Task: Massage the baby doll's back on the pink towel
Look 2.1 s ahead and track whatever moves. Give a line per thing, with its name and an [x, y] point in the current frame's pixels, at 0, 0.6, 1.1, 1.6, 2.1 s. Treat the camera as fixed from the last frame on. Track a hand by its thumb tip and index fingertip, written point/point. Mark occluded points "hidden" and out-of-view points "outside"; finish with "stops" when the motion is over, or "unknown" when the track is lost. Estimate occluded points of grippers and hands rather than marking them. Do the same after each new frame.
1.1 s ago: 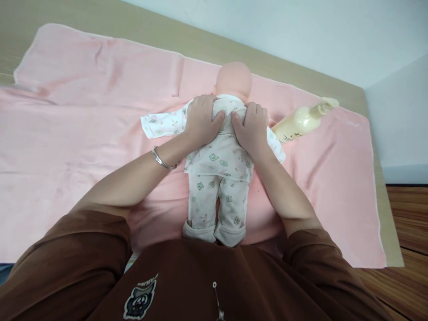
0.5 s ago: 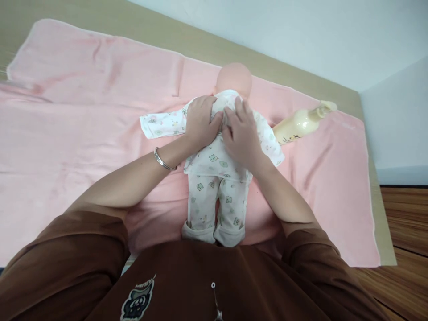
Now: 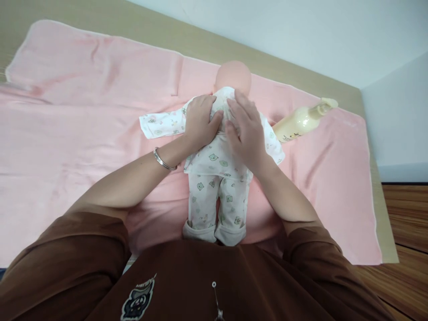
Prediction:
baby doll in white patterned pajamas: [221, 149] [221, 149] [221, 151] [236, 153] [236, 153]
right hand: [228, 123]/[221, 102] [221, 124]/[219, 105] [216, 138]/[212, 116] [356, 83]/[351, 51] [332, 52]/[299, 79]

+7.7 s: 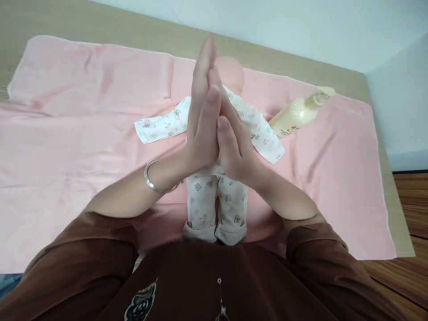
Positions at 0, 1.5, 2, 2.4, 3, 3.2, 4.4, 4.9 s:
left hand: [209, 83]/[221, 35] [214, 100]/[217, 98] [213, 102]/[217, 103] [212, 105]/[217, 101] [219, 108]/[213, 102] [227, 117]/[223, 106] [216, 106]/[218, 101] [217, 109]/[216, 112]
right hand: [203, 114]/[189, 88] [213, 133]/[213, 109] [211, 133]/[216, 108] [219, 118]/[227, 92] [221, 107]/[237, 91] [224, 111]/[235, 101] [225, 119]/[231, 115] [226, 114]/[231, 109]

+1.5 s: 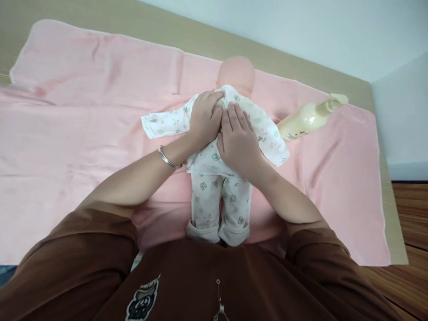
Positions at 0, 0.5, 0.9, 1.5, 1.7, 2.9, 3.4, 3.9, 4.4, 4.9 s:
left hand: [225, 100]/[226, 97] [223, 101]/[226, 102] [222, 104]/[226, 100] [228, 108]/[222, 101] [237, 117]/[233, 106] [226, 106]/[227, 101] [226, 108]/[225, 111] [230, 104]/[225, 103] stops
right hand: [222, 132]/[222, 109] [220, 133]/[225, 108] [228, 118]/[237, 93] [230, 107]/[246, 92] [233, 111]/[243, 102] [235, 119]/[240, 115] [236, 115]/[240, 109] [234, 106]/[239, 111] [232, 102]/[240, 108] [236, 99]/[241, 107]

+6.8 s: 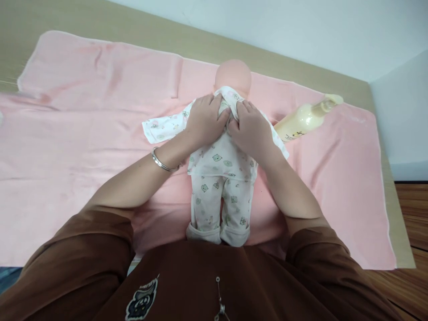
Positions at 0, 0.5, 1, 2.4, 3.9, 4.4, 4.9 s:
left hand: [228, 107]/[224, 102] [228, 110]/[221, 107] [231, 112]/[229, 110] [231, 108]/[222, 104] [222, 117]/[228, 120] [227, 118]/[230, 107] [223, 108]/[224, 111]
right hand: [234, 119]/[234, 106] [234, 118]/[234, 109] [234, 105]/[237, 110] [230, 104]/[238, 110] [230, 114]/[233, 107] [237, 110]/[240, 104] [227, 121]/[229, 109]

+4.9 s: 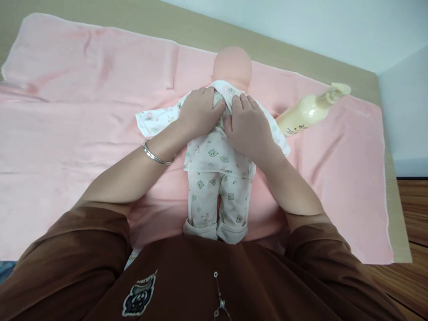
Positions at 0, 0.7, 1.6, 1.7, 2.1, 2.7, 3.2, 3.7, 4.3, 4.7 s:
left hand: [221, 99]/[222, 103] [224, 100]/[219, 100] [222, 98]/[213, 97] [222, 98]/[213, 97] [226, 106]/[221, 105] [228, 103]/[224, 99] [224, 102]/[223, 105] [226, 112]/[227, 106] [225, 112]/[225, 101] [220, 98]/[220, 105]
right hand: [225, 114]/[228, 100] [228, 108]/[229, 102] [228, 102]/[238, 103] [228, 101]/[238, 103] [229, 100]/[238, 104] [228, 112]/[231, 105] [228, 112]/[233, 100] [232, 102]/[237, 96] [235, 99]/[239, 102] [223, 114]/[231, 101]

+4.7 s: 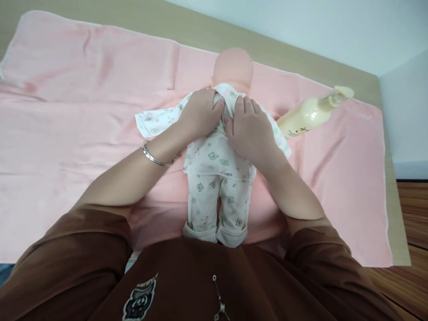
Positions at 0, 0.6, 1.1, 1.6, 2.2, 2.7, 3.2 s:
baby doll in white patterned pajamas: [221, 144] [221, 145] [221, 146] [221, 146] [222, 148] [222, 149] [229, 153]
left hand: [222, 99]/[222, 106] [227, 97]/[218, 98] [223, 96]/[215, 95] [225, 96]/[215, 97] [219, 100]/[216, 98] [220, 98]/[217, 101] [216, 63]/[221, 74]
right hand: [225, 115]/[233, 102] [226, 103]/[239, 104] [227, 103]/[242, 103] [230, 118]/[232, 94] [233, 115]/[242, 84] [233, 113]/[242, 88] [241, 135]/[232, 124]

